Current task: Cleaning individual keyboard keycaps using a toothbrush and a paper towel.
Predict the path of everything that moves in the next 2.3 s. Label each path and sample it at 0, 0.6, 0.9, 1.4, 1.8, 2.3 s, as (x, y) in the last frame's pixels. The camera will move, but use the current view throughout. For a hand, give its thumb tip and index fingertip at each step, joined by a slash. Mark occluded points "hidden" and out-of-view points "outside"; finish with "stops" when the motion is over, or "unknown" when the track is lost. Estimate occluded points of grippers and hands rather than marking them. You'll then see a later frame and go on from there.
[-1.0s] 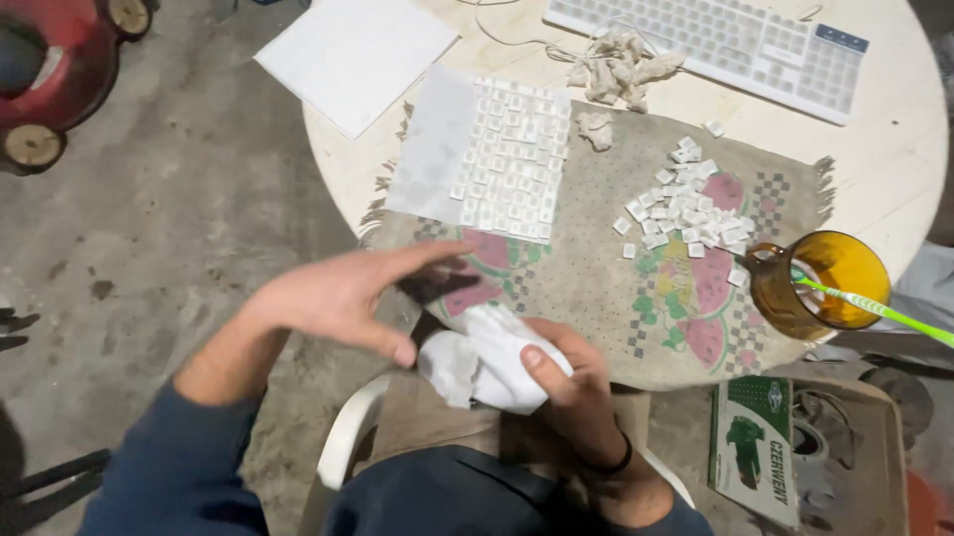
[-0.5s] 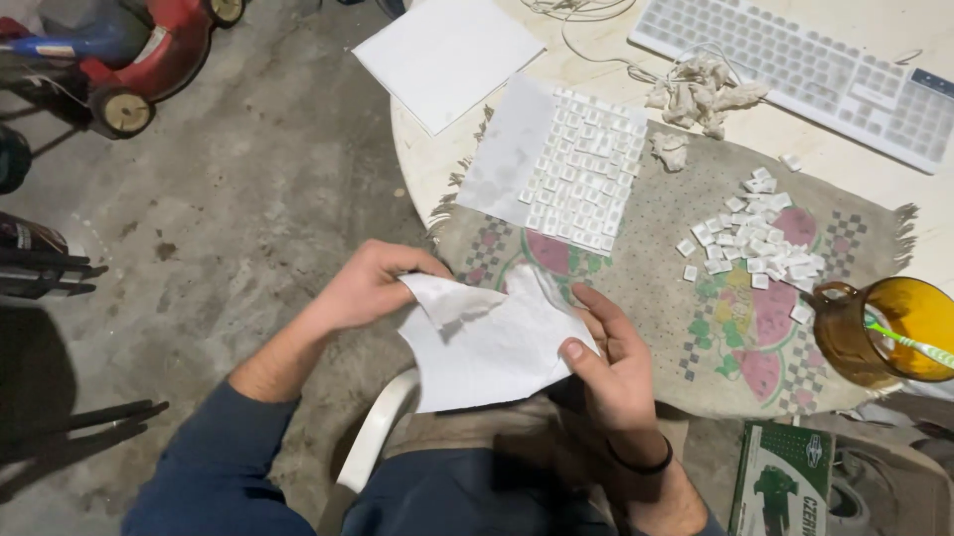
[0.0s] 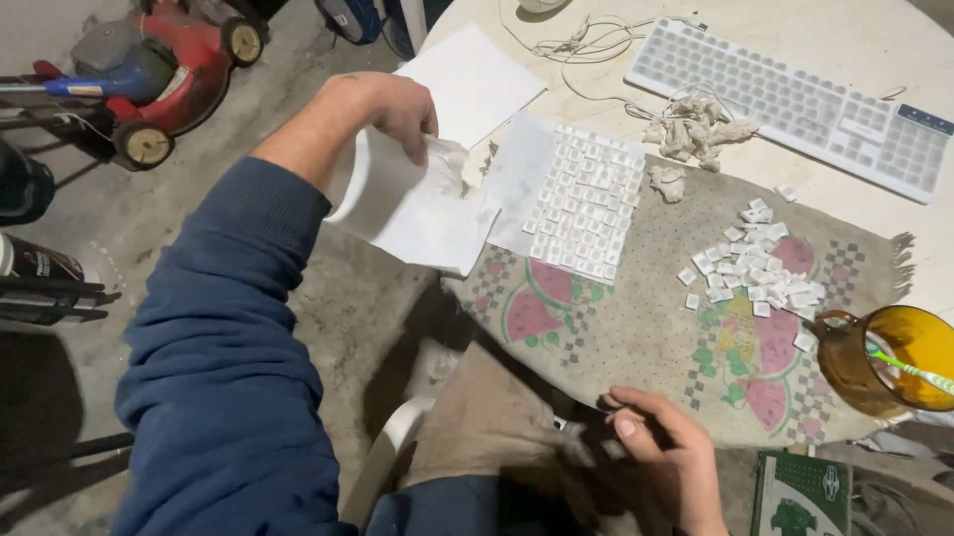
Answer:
stained white paper towel: (417, 205) (458, 186) stops
left hand: (417, 170)/(426, 148) (469, 146)/(485, 106) (558, 296)/(572, 279) (691, 301)/(697, 291) (664, 318)/(671, 308) (616, 339)/(633, 331)
right hand: (622, 420)/(617, 395) (645, 467)/(640, 443) (636, 478)/(640, 457) (687, 497)/(693, 482) outside outside

